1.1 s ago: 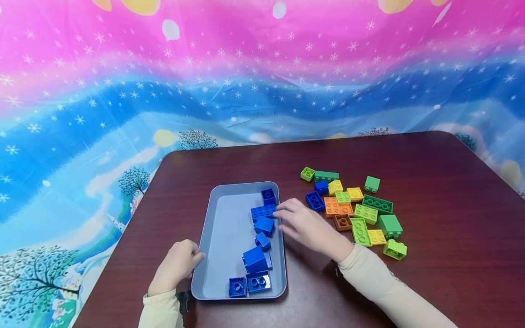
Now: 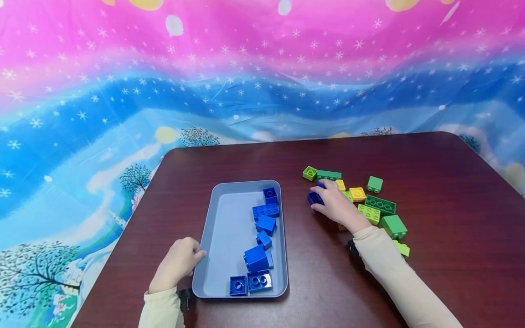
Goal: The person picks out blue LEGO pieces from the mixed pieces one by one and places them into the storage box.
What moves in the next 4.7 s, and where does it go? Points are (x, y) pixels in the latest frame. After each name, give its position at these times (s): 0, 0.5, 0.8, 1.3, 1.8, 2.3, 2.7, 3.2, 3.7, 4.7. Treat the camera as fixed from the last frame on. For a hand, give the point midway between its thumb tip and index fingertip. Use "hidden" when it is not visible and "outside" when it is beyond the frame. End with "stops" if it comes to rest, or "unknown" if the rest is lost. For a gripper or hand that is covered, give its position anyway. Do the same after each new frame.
dark blue rectangular brick: (314, 199) (314, 201) (315, 203) (316, 205) (316, 206) (314, 205) (310, 205) (300, 204) (291, 206) (273, 209)
small blue brick: (321, 186) (321, 186) (321, 187) (317, 191) (313, 195) stops
right hand: (314, 198) (316, 201) (316, 205) (316, 211) (315, 213) (312, 210) (307, 207) (297, 207) (288, 209) (270, 213)

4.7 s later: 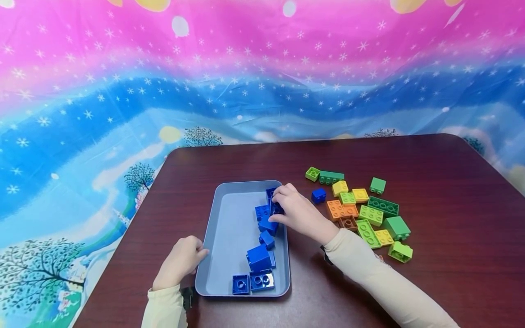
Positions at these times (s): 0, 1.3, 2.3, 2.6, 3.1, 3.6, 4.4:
dark blue rectangular brick: (276, 209) (250, 224) (243, 238) (245, 243) (247, 242) (250, 240) (250, 240)
right hand: (273, 212) (247, 229) (241, 243) (245, 250) (247, 250) (254, 230) (268, 217)

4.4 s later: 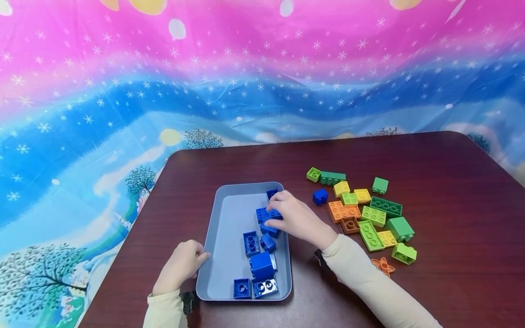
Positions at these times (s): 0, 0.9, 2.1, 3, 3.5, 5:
right hand: (269, 219) (283, 205) (294, 200) (296, 202) (300, 202) (316, 204)

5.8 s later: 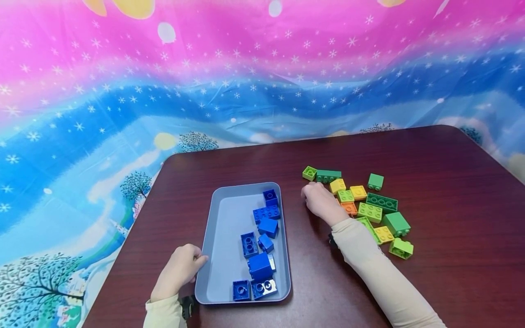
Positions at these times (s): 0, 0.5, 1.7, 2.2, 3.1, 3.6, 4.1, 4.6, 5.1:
small blue brick: hidden hidden (298, 203) (296, 204) (287, 211) hidden hidden hidden hidden
right hand: (309, 200) (307, 200) (301, 202) (298, 203) (288, 210) (281, 215) (271, 227) (259, 244) (253, 253)

